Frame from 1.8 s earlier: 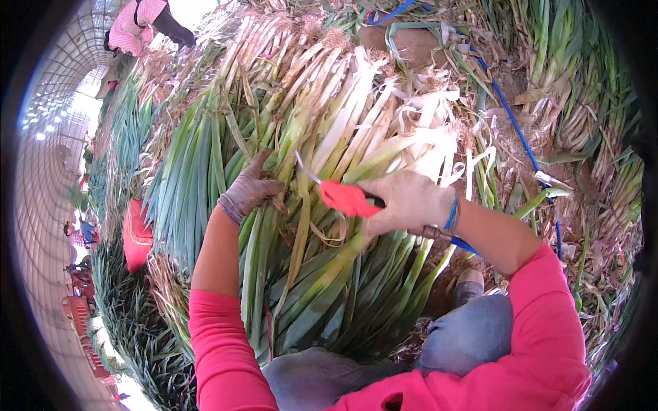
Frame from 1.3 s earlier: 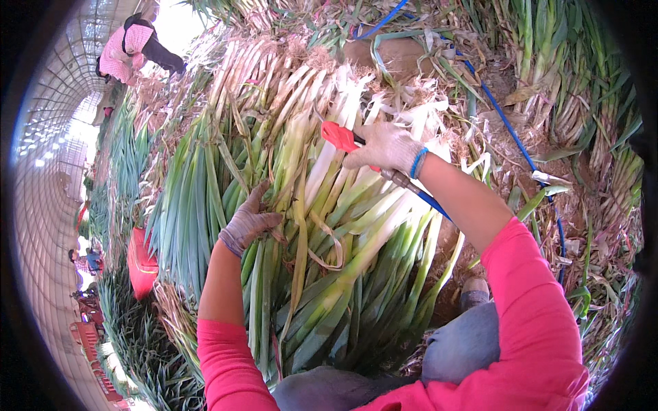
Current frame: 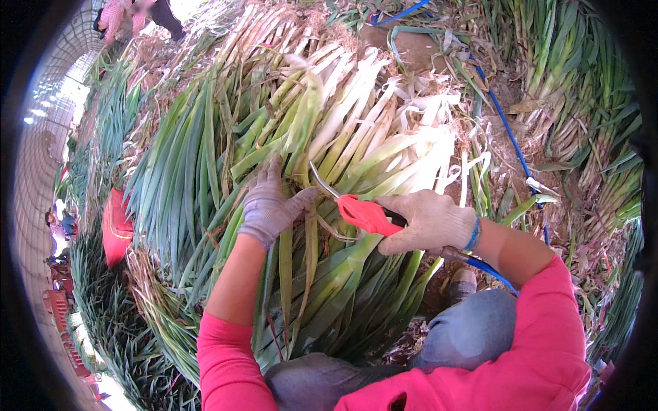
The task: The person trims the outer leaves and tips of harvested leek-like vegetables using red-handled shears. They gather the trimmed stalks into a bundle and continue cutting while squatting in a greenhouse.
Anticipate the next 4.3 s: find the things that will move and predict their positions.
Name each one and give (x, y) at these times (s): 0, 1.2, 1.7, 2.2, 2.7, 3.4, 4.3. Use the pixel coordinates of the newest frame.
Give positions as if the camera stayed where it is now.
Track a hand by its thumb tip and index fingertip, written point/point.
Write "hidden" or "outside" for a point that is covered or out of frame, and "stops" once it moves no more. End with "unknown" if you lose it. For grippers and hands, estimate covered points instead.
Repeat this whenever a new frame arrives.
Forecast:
red-handled air gun tool with blue hose: (368, 215) (355, 142) (368, 128) (371, 125) (356, 146) (304, 155) (319, 190)
bundle of trimmed leeks: (334, 226) (328, 218) (328, 214) (318, 213) (325, 206) (312, 214) (310, 220)
left hand: (303, 184)/(271, 159) (276, 182)/(258, 173) (292, 205)/(281, 188) (315, 227)/(303, 201) (250, 142)/(241, 136) (248, 154)/(241, 140) (252, 177)/(247, 156)
right hand: (385, 247)/(382, 207) (362, 180)/(370, 162) (373, 157)/(380, 143) (375, 148)/(387, 132) (361, 174)/(367, 150) (316, 188)/(322, 166) (337, 210)/(341, 185)

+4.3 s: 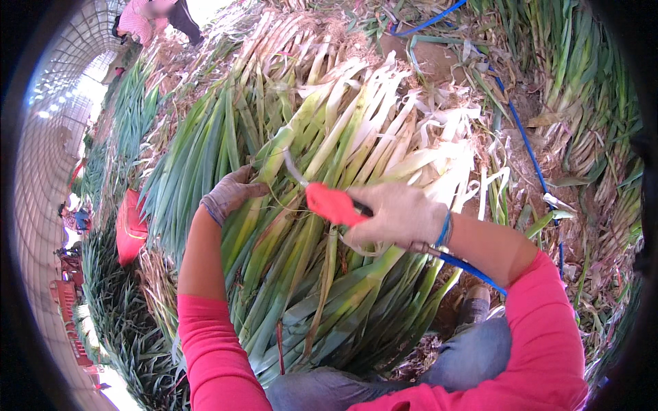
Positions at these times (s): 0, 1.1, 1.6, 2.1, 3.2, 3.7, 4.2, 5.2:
red-handled air gun tool with blue hose: (336, 204) (366, 109) (354, 211) (389, 118) (378, 191) (339, 231) (407, 121) (384, 166)
bundle of trimmed leeks: (327, 232) (333, 218) (335, 226) (355, 221) (351, 218) (339, 228) (356, 228) (351, 235)
left hand: (269, 188)/(264, 166) (270, 199)/(261, 178) (269, 206)/(262, 194) (292, 231)/(277, 209) (276, 172)/(276, 167) (272, 173)/(266, 170) (282, 179)/(277, 183) (273, 167)/(274, 175)
right hand: (354, 226)/(359, 200) (366, 138)/(384, 129) (373, 238)/(374, 208) (387, 148)/(398, 133) (389, 224)/(397, 191) (361, 267)/(363, 230) (401, 156)/(409, 142) (395, 200)/(397, 179)

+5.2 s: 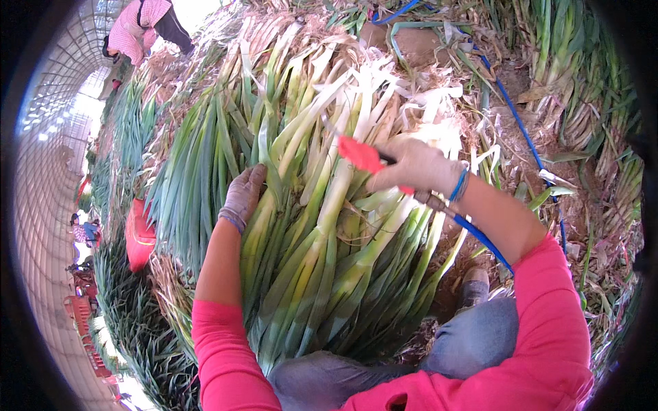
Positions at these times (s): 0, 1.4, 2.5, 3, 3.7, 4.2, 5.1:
red-handled air gun tool with blue hose: (362, 155) (383, 163) (374, 168) (343, 123) (341, 154) (342, 166) (350, 164)
bundle of trimmed leeks: (334, 224) (355, 215) (332, 232) (330, 237) (337, 246) stops
left hand: (262, 166)/(266, 173) (308, 159)/(290, 157) (186, 217)/(175, 205) (298, 162)/(282, 166) (251, 209)/(247, 199) (244, 314)/(236, 307) (132, 301)/(124, 303)
right hand: (374, 187)/(378, 167) (392, 195)/(396, 164) (379, 199)/(386, 166) (347, 141)/(355, 127) (356, 178)/(348, 148) (344, 195)/(348, 153) (356, 190)/(353, 149)

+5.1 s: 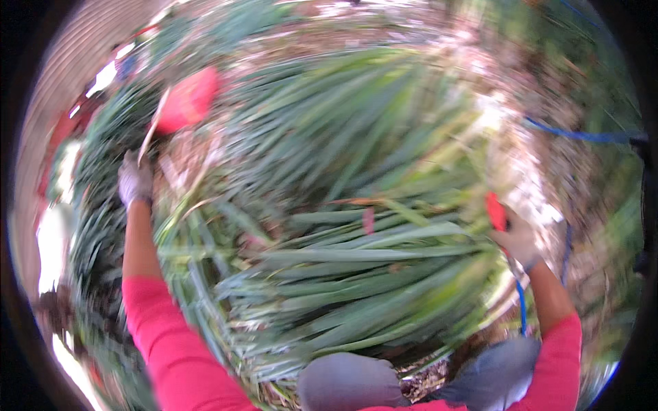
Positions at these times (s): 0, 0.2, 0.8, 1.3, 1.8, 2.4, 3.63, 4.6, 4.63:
red-handled air gun tool with blue hose: (497, 213) (494, 209) (498, 213) (510, 188) (499, 185) (515, 179) (552, 308) stops
bundle of trimmed leeks: (396, 262) (396, 262) (433, 241) (426, 238) (418, 239) (422, 234) (445, 252) stops
left hand: (151, 157)/(137, 152) (309, 151)/(303, 127) (439, 165)/(426, 154) (400, 186)/(401, 174) (396, 184)/(400, 180) (405, 189)/(405, 182) (463, 211)/(457, 171) (491, 225)/(475, 214) (491, 227)/(476, 215)
right hand: (492, 234)/(500, 204) (493, 236)/(503, 209) (494, 240)/(498, 220) (501, 209)/(503, 207) (493, 205)/(496, 199) (505, 202)/(508, 198) (526, 299)/(530, 300) (509, 272)/(497, 270) (507, 273)/(497, 271)

